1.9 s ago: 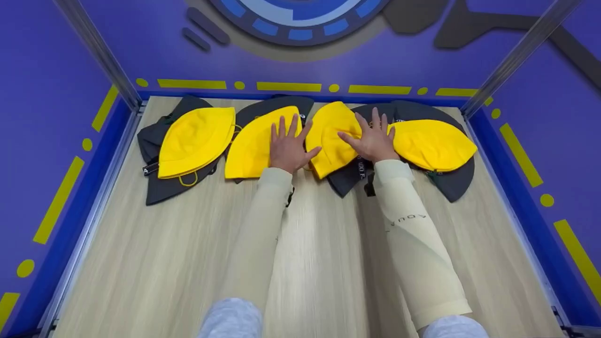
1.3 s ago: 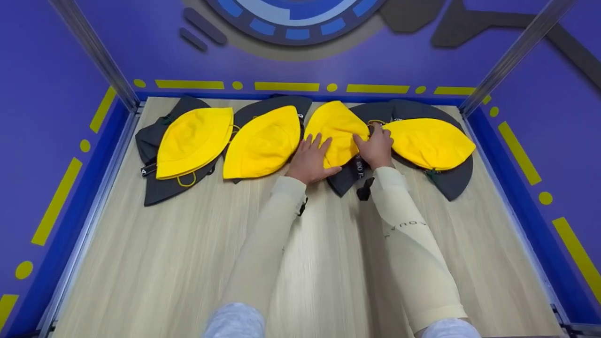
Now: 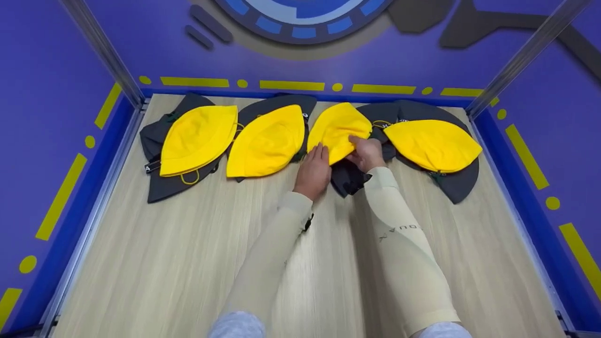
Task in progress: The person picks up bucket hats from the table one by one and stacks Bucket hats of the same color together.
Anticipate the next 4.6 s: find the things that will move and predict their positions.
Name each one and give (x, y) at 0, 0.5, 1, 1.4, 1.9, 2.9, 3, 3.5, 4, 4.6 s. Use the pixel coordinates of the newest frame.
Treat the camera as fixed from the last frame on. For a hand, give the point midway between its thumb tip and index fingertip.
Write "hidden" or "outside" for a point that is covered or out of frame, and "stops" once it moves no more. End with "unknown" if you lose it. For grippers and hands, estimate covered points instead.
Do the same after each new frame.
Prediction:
yellow bucket hat: (338, 131) (335, 128) (335, 110) (344, 117) (336, 127) (305, 123) (297, 133) (280, 181) (274, 203) (275, 215)
left hand: (330, 158) (319, 155) (310, 143) (308, 141) (300, 142) (258, 127) (252, 136) (238, 180) (236, 200) (245, 210)
right hand: (357, 142) (343, 126) (345, 117) (372, 103) (384, 126) (368, 140) (360, 149) (332, 196) (321, 202) (315, 215)

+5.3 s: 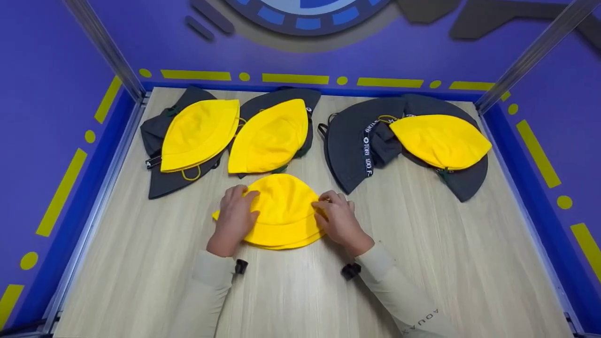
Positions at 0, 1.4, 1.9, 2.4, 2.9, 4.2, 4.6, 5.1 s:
yellow bucket hat: (281, 211) (262, 214) stops
yellow bucket hat: (440, 141) (440, 141) (440, 141) (438, 141) (457, 134) (427, 112) (385, 124) (319, 150)
right hand: (316, 212) (377, 156) (414, 145) (418, 147) (457, 128) (476, 108) (454, 119) (429, 141)

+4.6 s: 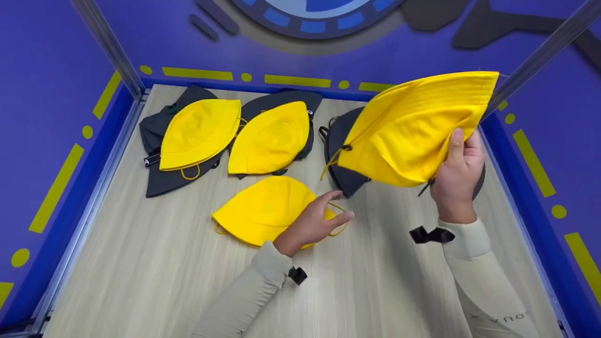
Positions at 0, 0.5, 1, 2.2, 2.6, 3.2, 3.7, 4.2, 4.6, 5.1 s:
yellow bucket hat: (416, 129) (388, 156) (376, 170) (334, 206) (320, 185) (316, 183) (313, 182) (296, 169) (281, 195) (278, 211)
left hand: (349, 205) (333, 181) (316, 181) (284, 188) (270, 186) (265, 175) (263, 185) (243, 174) (238, 192) (238, 203)
right hand: (458, 127) (432, 147) (437, 147) (389, 194) (390, 189) (369, 177) (367, 175) (355, 178) (334, 199) (325, 208)

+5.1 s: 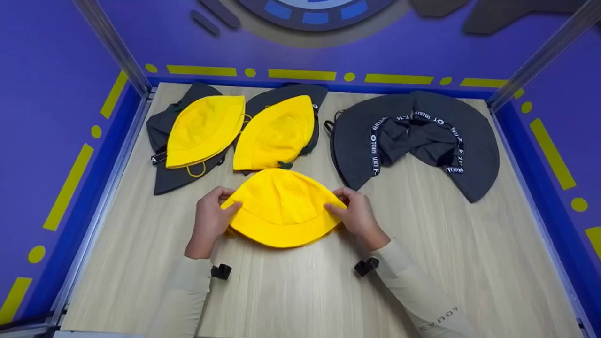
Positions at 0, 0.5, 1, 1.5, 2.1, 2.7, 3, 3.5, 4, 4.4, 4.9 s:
yellow bucket hat: (275, 133) (275, 133) (275, 133) (275, 133) (275, 133) (270, 134) (268, 134) (271, 133) (265, 145) (267, 139) (290, 130)
left hand: (243, 200) (248, 200) (302, 213) unknown
right hand: (331, 203) (329, 202) (323, 198) (315, 174) (309, 137) (306, 140) (305, 138) (309, 126) (294, 128) (300, 127) (328, 126)

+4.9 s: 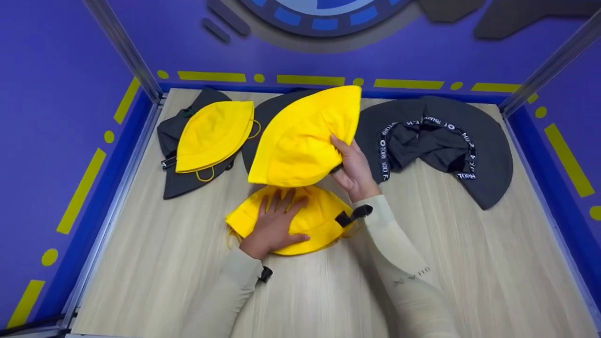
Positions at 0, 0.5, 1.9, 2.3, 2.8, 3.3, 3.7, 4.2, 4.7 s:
yellow bucket hat: (305, 138) (337, 159) (351, 193) (367, 188) (385, 225) (395, 232) (382, 203) (353, 195) (328, 185)
left hand: (311, 221) (305, 190) (302, 177) (296, 185) (324, 210) (345, 235) (337, 203) (318, 187) (294, 184)
right hand: (337, 131) (369, 161) (412, 178) (431, 181) (462, 197) (475, 208) (445, 172) (421, 168) (374, 173)

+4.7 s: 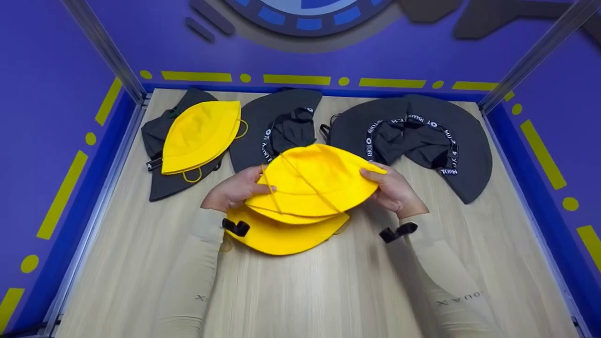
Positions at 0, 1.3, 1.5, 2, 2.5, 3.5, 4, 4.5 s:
yellow bucket hat: (316, 183) (286, 196) (284, 206) (283, 211) stops
yellow bucket hat: (200, 136) (200, 136) (200, 136) (200, 136) (200, 136) (203, 133) (203, 134) (213, 125)
left hand: (282, 182) (248, 191) (245, 202) (246, 206) (235, 192) (180, 150) (184, 153) (196, 144)
right hand: (360, 170) (338, 191) (332, 200) (332, 206) (292, 210) unknown

